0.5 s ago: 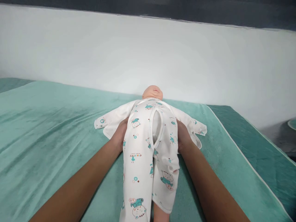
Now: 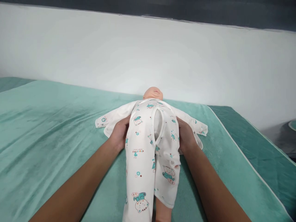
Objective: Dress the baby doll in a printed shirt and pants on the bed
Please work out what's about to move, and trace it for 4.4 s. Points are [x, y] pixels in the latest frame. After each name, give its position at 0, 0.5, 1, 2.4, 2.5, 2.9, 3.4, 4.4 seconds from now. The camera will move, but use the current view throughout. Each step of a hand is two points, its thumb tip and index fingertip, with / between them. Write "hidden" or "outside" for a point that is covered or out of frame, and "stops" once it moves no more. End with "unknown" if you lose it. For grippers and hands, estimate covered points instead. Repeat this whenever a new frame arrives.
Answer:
left hand: [138, 119]/[141, 118] [136, 116]/[140, 119] [134, 117]/[140, 117] [133, 124]/[136, 123] [132, 123]/[134, 124] [131, 121]/[131, 125] [128, 120]/[129, 124] [126, 119]/[127, 121]
right hand: [170, 121]/[166, 115] [170, 109]/[167, 108] [160, 104]/[164, 109] [175, 129]/[174, 132] [174, 137]/[175, 140] outside [145, 216]/[137, 215] outside

